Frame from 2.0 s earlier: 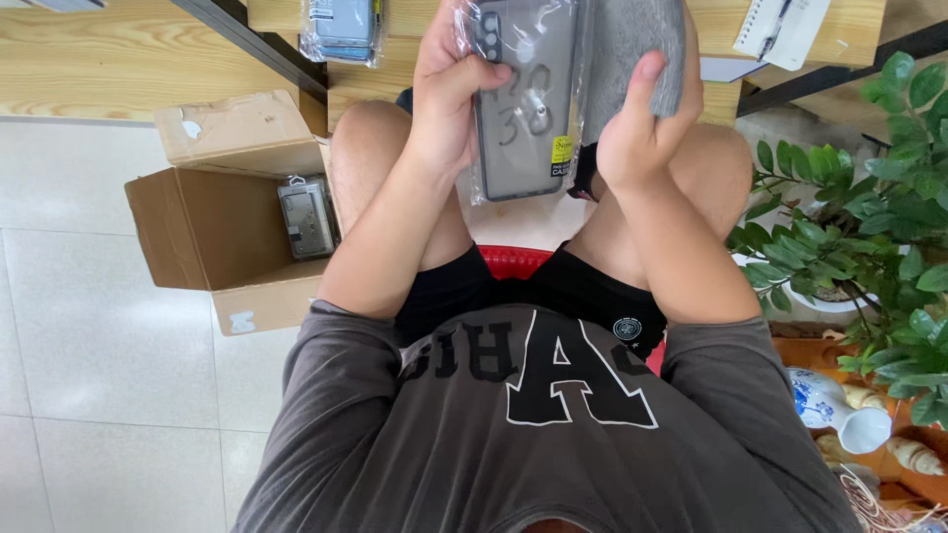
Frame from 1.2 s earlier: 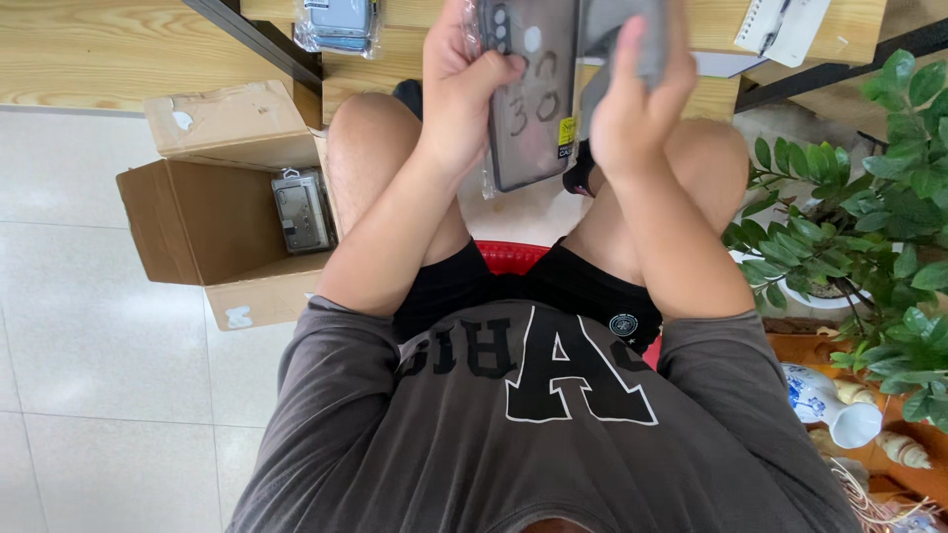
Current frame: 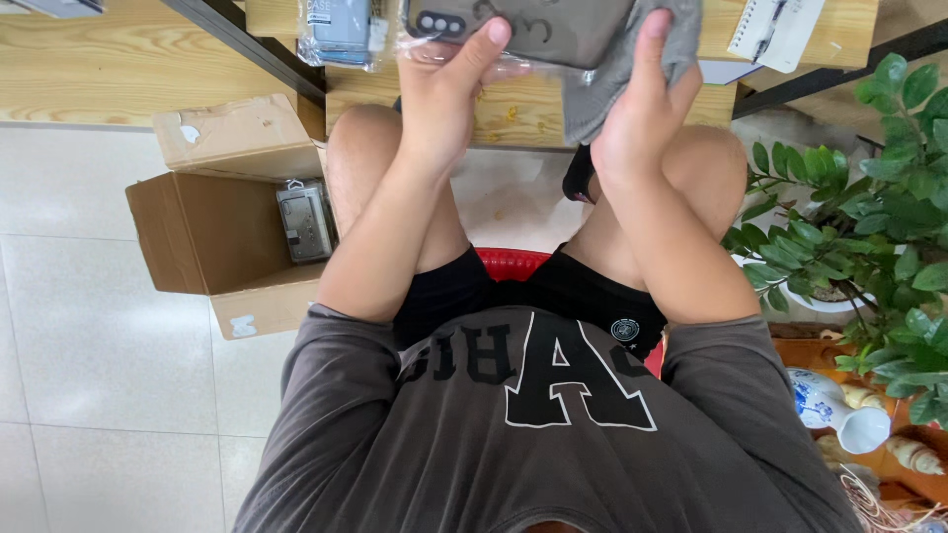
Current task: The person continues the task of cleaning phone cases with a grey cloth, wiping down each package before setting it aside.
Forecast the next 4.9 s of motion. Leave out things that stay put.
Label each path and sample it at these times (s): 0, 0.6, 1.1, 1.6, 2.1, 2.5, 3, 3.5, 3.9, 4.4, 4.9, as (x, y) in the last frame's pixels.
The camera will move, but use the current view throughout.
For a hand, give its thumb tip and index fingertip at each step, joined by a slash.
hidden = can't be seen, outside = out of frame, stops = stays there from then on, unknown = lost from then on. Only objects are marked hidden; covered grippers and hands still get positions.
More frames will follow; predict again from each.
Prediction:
grey cleaning cloth: (622, 74) (609, 64) (636, 61) (467, 144) (546, 73) (654, 53) (492, 132) (613, 57) (632, 80) (613, 63) (548, 93)
packaged dark grey phone case: (511, 27) (511, 23) (553, 19) (463, 61) (513, 144) (548, 110) (497, 54) (543, 142) (546, 113) (549, 136) (515, 185)
left hand: (501, 36)/(499, 17) (493, 29)/outside (488, 16)/(503, 29) (391, 15)/outside (519, 82)/(580, 84) (511, 78)/(561, 84) (405, 40)/(535, 42) (560, 148)/(585, 53) (541, 125)/(564, 24) (551, 152)/(583, 44) (552, 139)/(566, 137)
right hand: (664, 30)/(680, 31) (629, 32)/(639, 18) (635, 45)/(642, 13) (452, 247)/(417, 189) (537, 98)/(533, 19) (702, 13)/outside (474, 238)/(426, 161) (610, 71)/(602, 18) (622, 115)/(628, 33) (615, 58)/(590, 36) (541, 155)/(514, 68)

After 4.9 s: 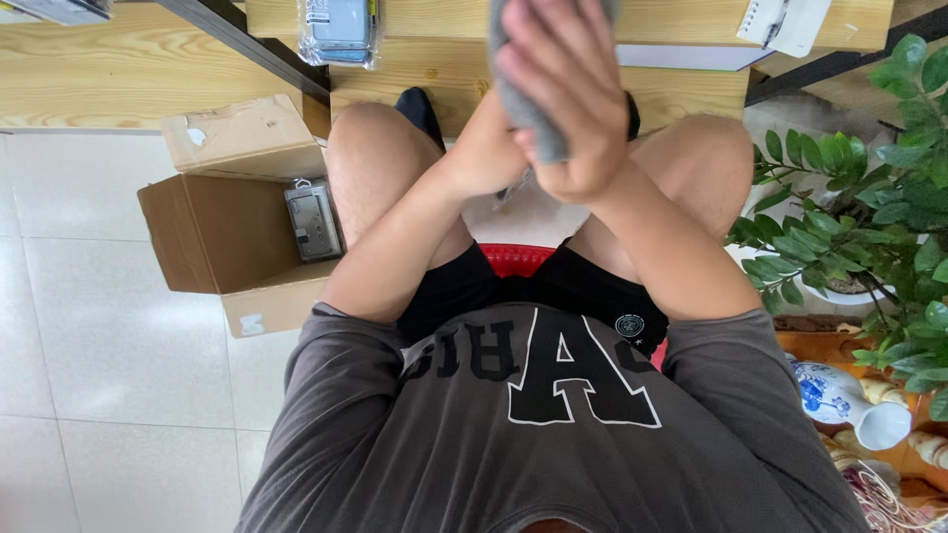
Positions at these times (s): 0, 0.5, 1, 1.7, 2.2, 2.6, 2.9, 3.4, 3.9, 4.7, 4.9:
grey cleaning cloth: (536, 81) (609, 63) (536, 80) (582, 56) (572, 70) (602, 92) (578, 62) (531, 52) (639, 36) (629, 31) (627, 31)
packaged dark grey phone case: (511, 178) (541, 109) (426, 48) (544, 61) (482, 66) (535, 49) (480, 10) (519, 22) (557, 34) (462, 20) (475, 13)
left hand: (548, 130)/(562, 127) (532, 135)/(562, 14) (382, 32)/(345, 6) (536, 104)/(558, 6) (465, 38)/(439, 12) (476, 81)/outside (473, 20)/(459, 57) (537, 76)/(521, 102) (514, 76)/(506, 20) (437, 49)/(447, 5) (488, 48)/(459, 1)
right hand: (531, 146)/(501, 57) (634, 20)/(613, 3) (541, 66)/(530, 18) (615, 18)/(587, 3) (612, 8)/(563, 16) outside outside/(607, 1) (521, 110)/(504, 28) outside outside outside

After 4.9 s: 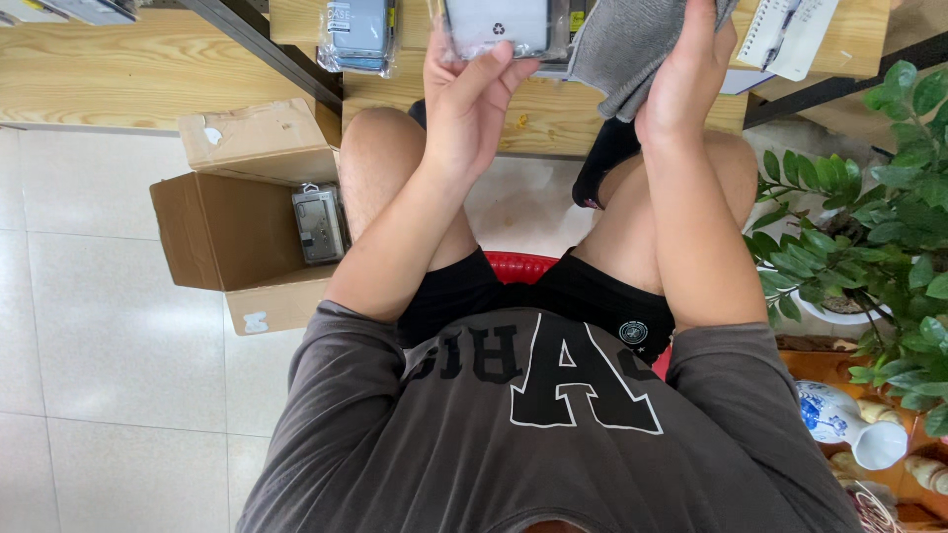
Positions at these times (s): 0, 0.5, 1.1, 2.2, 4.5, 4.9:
grey cleaning cloth: (637, 47) (634, 58) (591, 73) (586, 59) (666, 36) (661, 50)
packaged dark grey phone case: (498, 22) (547, 37) (512, 46) (548, 88) (550, 39) (550, 39)
left hand: (507, 55)/(482, 11) (555, 82)/outside (461, 42)/(536, 4) (522, 79)/(576, 54) outside/(522, 14) (393, 17)/(339, 6)
right hand: outside (671, 5)/outside (605, 87)/(573, 49) (574, 77)/(580, 3) outside (745, 6)/outside

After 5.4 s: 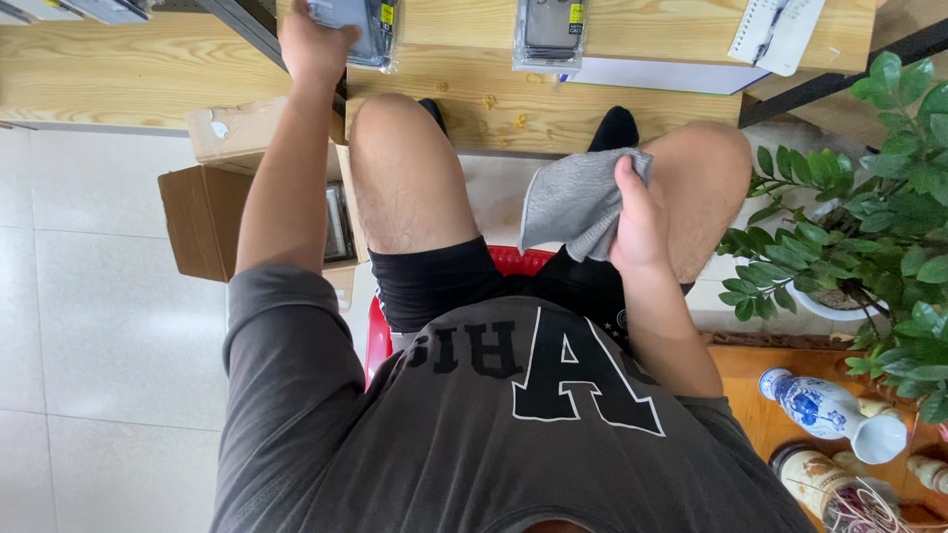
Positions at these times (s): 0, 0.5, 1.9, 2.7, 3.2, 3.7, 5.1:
grey cleaning cloth: (578, 200) (572, 189) (518, 160) (615, 161) (528, 130) (542, 174) (562, 158)
packaged light blue phone case: (355, 24) (321, 105) (512, 105) (520, 139) (524, 121) (529, 98) (466, 99)
left hand: (366, 28)/(329, 11) (361, 149)/(330, 116) (456, 189)/(495, 114) (498, 181)/(499, 121) (459, 175)/(523, 122) (511, 122)/(504, 57) (478, 124)/(449, 83)
right hand: (627, 166)/(608, 164) (622, 159)/(604, 153) (486, 206)/(472, 163) (655, 185)/(656, 131) (493, 178)/(490, 117) (514, 220)/(503, 183) (602, 128)/(591, 105)

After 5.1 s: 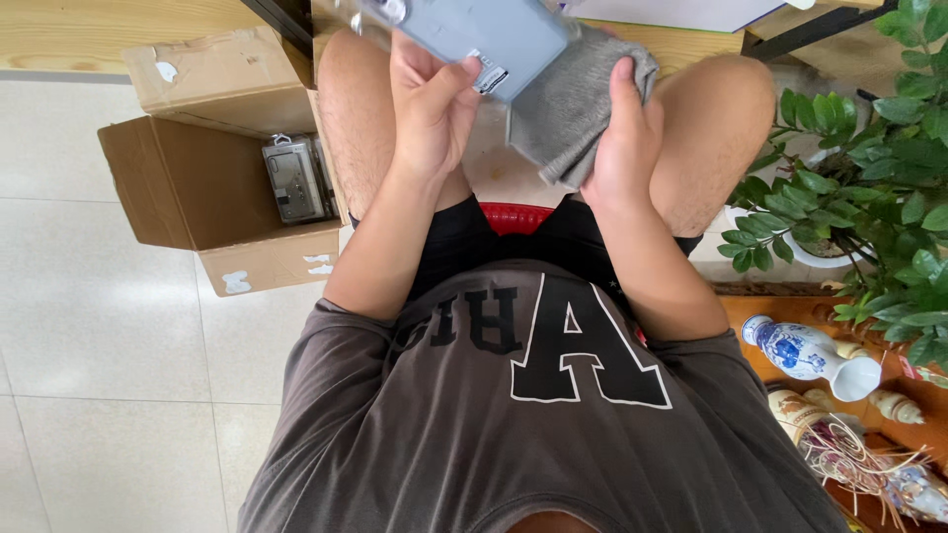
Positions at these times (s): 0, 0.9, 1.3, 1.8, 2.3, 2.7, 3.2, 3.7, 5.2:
grey cleaning cloth: (575, 107) (584, 107) (524, 140) (632, 98) (550, 93) (563, 80) (542, 106) (609, 89) (541, 95)
packaged light blue phone case: (474, 33) (505, 56) (474, 26) (511, 60) (518, 106) (524, 144) (535, 143) (546, 143) (507, 207)
left hand: (481, 66)/(446, 14) (532, 96)/(525, 110) (505, 71)/(484, 51) (511, 86)/(502, 44) (527, 140)/(525, 145) (544, 125)/(564, 74) (540, 177)/(548, 137) (528, 149)/(571, 65) (499, 66)/(546, 41)
right hand: (625, 70)/(609, 43) (600, 83)/(602, 41) (548, 118)/(533, 101) (678, 106)/(671, 82) (523, 159)/(494, 111) (559, 116)/(562, 50) (499, 171)/(459, 127) (634, 70)/(619, 26) (508, 160)/(498, 101)

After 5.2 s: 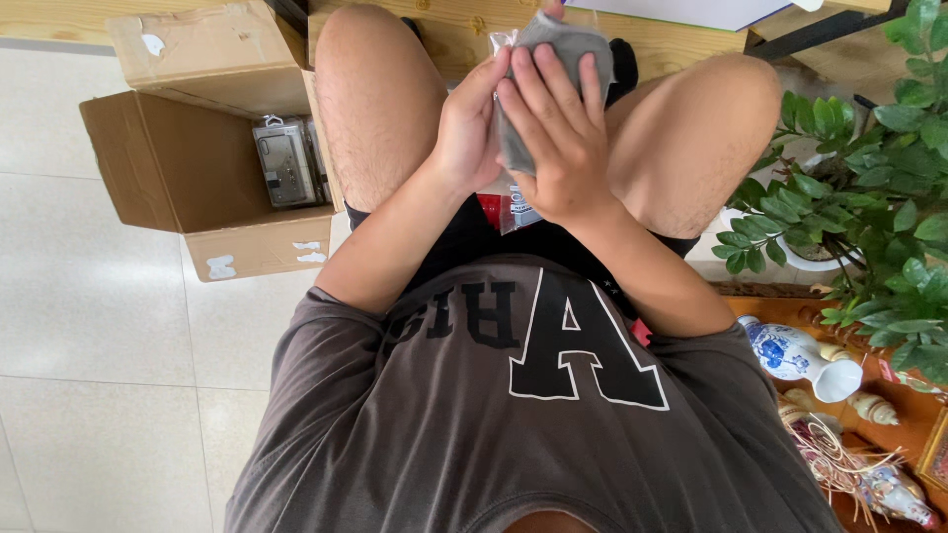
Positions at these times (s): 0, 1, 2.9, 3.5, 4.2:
grey cleaning cloth: (551, 86) (592, 171) (690, 24) (533, 140) (649, 47)
packaged light blue phone case: (511, 200) (510, 76) (563, 96) (501, 63) (543, 81)
left hand: (510, 53)/(559, 29) outside (516, 86)/(581, 94) (439, 34)/(546, 19) (490, 60)/(586, 37)
right hand: (514, 152)/(507, 90) (627, 140)/(601, 120) outside (501, 210)/(508, 138) (698, 24)/(665, 44)

